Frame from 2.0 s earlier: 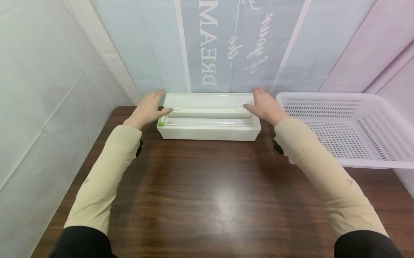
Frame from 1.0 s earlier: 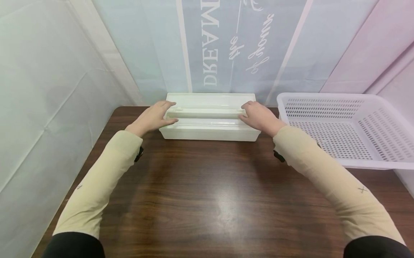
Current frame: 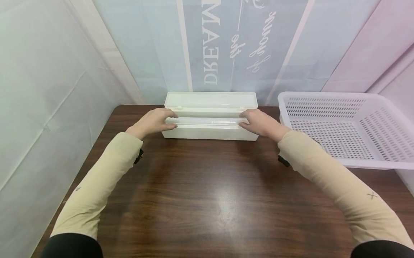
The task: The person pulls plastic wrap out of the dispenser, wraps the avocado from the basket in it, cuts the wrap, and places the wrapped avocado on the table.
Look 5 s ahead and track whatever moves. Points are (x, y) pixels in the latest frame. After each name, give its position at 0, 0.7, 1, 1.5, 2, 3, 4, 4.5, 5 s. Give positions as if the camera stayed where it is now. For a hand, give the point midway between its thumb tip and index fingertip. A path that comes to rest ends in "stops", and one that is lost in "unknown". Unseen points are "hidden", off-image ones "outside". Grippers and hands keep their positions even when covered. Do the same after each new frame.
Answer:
left hand: (178, 122) (177, 124) (177, 124) (177, 123) (176, 121) (171, 115) (171, 113) (170, 111) (170, 110)
right hand: (243, 120) (243, 124) (243, 123) (243, 121) (245, 119) (254, 115) (256, 114) stops

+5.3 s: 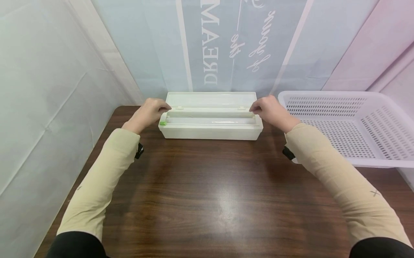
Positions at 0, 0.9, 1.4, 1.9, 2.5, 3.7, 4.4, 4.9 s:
left hand: (170, 109) (169, 107) (169, 106) (169, 105) (168, 104) (167, 102) (165, 100) (164, 98)
right hand: (257, 110) (258, 108) (259, 107) (260, 106) (261, 103) (262, 101) (264, 99) (264, 98)

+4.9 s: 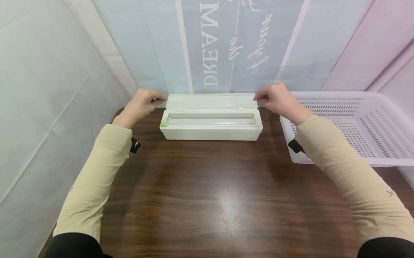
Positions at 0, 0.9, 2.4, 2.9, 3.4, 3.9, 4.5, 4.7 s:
left hand: (165, 100) (163, 98) (161, 95) (162, 95) (161, 94) stops
right hand: (262, 99) (263, 97) (265, 94) (266, 93) stops

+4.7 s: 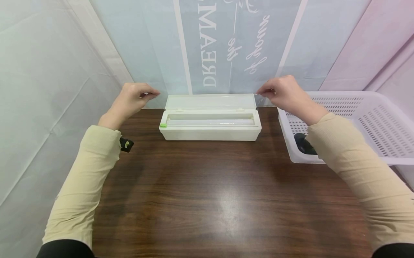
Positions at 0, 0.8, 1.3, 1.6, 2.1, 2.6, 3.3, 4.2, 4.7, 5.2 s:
left hand: (158, 94) (157, 92) (156, 91) (156, 91) (155, 91) (154, 90) (152, 90) (150, 90) stops
right hand: (266, 92) (267, 90) (268, 89) (269, 89) (269, 87) (270, 86) (270, 85) (273, 84) stops

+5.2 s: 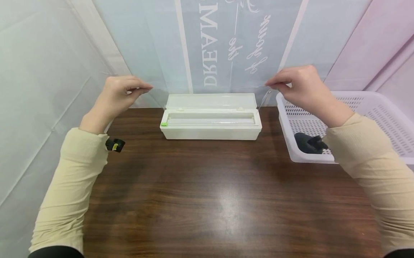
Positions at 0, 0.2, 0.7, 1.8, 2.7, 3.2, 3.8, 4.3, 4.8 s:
left hand: (149, 88) (149, 88) (148, 87) (144, 85) (144, 83) (141, 82) (138, 82) (136, 82) (134, 81)
right hand: (275, 82) (276, 82) (277, 82) (280, 80) (284, 78) (286, 77) (288, 77) (291, 75) (293, 73)

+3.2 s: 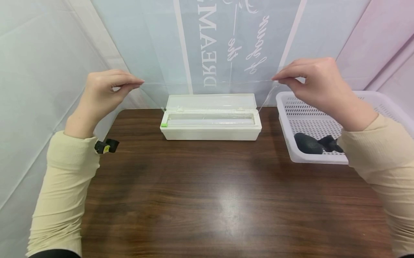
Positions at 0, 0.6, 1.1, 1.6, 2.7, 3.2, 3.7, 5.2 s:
left hand: (140, 83) (137, 83) (134, 83) (133, 82) (128, 81) (127, 79) (123, 78) (119, 87)
right hand: (284, 77) (286, 78) (289, 76) (291, 74) (294, 71) (297, 70) unknown

